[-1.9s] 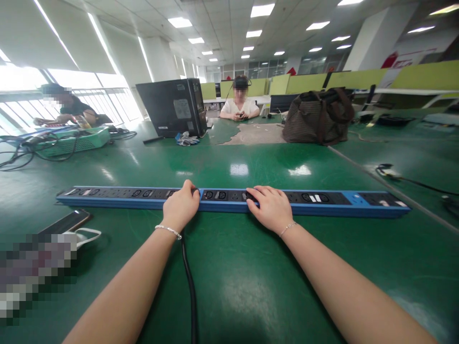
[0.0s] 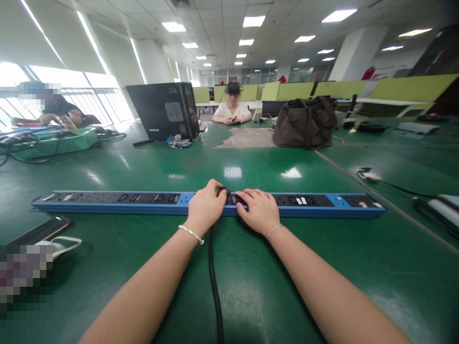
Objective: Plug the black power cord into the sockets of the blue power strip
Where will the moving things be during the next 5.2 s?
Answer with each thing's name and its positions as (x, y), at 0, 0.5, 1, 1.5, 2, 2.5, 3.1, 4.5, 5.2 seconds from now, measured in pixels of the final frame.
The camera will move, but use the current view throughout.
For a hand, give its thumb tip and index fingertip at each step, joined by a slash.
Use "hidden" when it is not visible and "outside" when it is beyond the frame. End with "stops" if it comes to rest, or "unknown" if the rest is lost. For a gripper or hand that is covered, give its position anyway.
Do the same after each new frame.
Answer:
black power cord: (212, 269) (210, 269) (212, 271) (214, 270) (214, 265) (213, 258) (216, 259) (219, 260) (229, 244)
left hand: (223, 190)/(221, 190) (221, 193)/(218, 192) (224, 193)/(221, 193) (226, 195)/(223, 195) (228, 196)/(225, 196) (213, 195)/(214, 191) (218, 210)/(217, 195) stops
right hand: (239, 203)/(237, 194) (239, 203)/(237, 194) (239, 203)/(237, 194) (239, 203)/(237, 194) (240, 203)/(238, 194) (224, 208)/(223, 189) (224, 203)/(220, 193) (224, 202)/(219, 193) (232, 176)/(227, 163)

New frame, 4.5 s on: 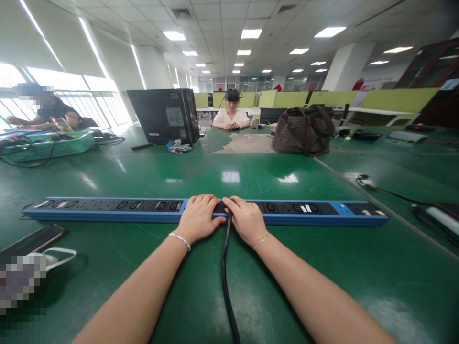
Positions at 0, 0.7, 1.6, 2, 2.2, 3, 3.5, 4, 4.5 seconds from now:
black power cord: (224, 271) (238, 256) (310, 267) (306, 267) (301, 269) (301, 270) (301, 269) (302, 270) (364, 270)
right hand: (228, 210)/(222, 200) (239, 184)/(233, 170) (294, 199)/(288, 195) (290, 201)/(287, 196) (285, 203)/(282, 198) (286, 206)/(281, 200) (286, 205)/(282, 200) (285, 206)/(280, 200) (341, 192)/(333, 185)

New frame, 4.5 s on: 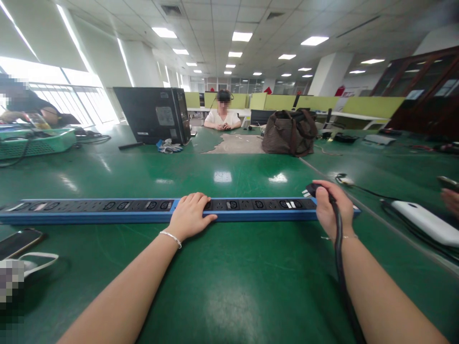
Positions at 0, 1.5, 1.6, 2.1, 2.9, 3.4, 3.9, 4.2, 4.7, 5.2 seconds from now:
black power cord: (338, 256) (340, 260) (340, 261) (334, 263) (336, 263) (337, 263) (370, 260) (365, 264) (359, 269) (352, 267)
right hand: (319, 188)/(313, 183) (315, 200)/(315, 198) (314, 201)/(313, 198) (311, 203)/(311, 199) (311, 203)/(312, 198) (313, 202)/(312, 198) (354, 193)/(354, 185) (338, 198)/(337, 195) (327, 201)/(325, 197) (326, 202)/(326, 197)

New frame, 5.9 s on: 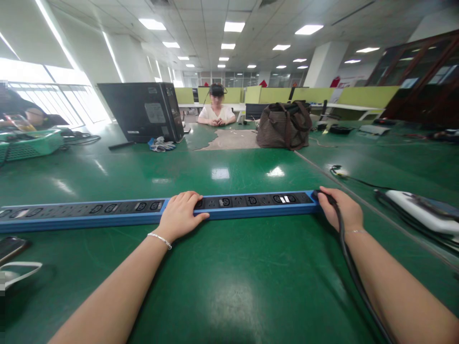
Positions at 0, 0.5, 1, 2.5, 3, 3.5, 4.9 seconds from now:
black power cord: (347, 258) (347, 258) (347, 256) (359, 256) (349, 258) (340, 259) (331, 261)
right hand: (319, 196)/(319, 190) (320, 195)/(318, 189) (320, 194)/(322, 199) (346, 196)/(340, 189) unknown

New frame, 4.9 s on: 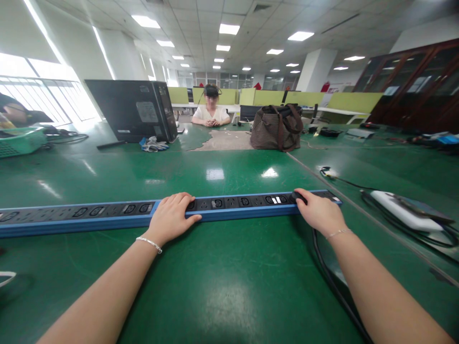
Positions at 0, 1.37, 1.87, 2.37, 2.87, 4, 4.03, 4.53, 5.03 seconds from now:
black power cord: (320, 260) (312, 257) (291, 260) (280, 263) (279, 264) (283, 258) (284, 258) (303, 257) (323, 260)
right hand: (298, 199)/(297, 191) (292, 193)/(288, 186) (266, 198)/(263, 192) (260, 200)/(259, 194) (259, 201)/(258, 195) (264, 195)/(262, 188) (265, 194)/(264, 187) (285, 188)/(284, 181) (305, 194)/(302, 188)

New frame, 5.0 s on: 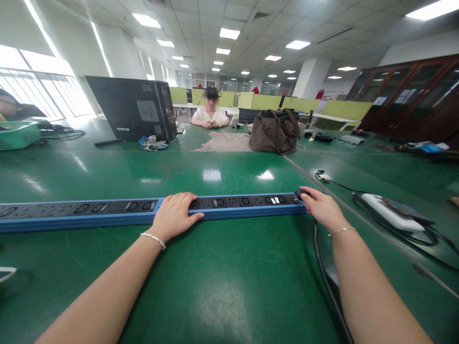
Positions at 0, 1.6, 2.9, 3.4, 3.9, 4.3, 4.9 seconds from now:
black power cord: (318, 258) (319, 261) hidden (329, 256) stops
right hand: (302, 195)/(299, 190) (293, 198)/(289, 193) unknown

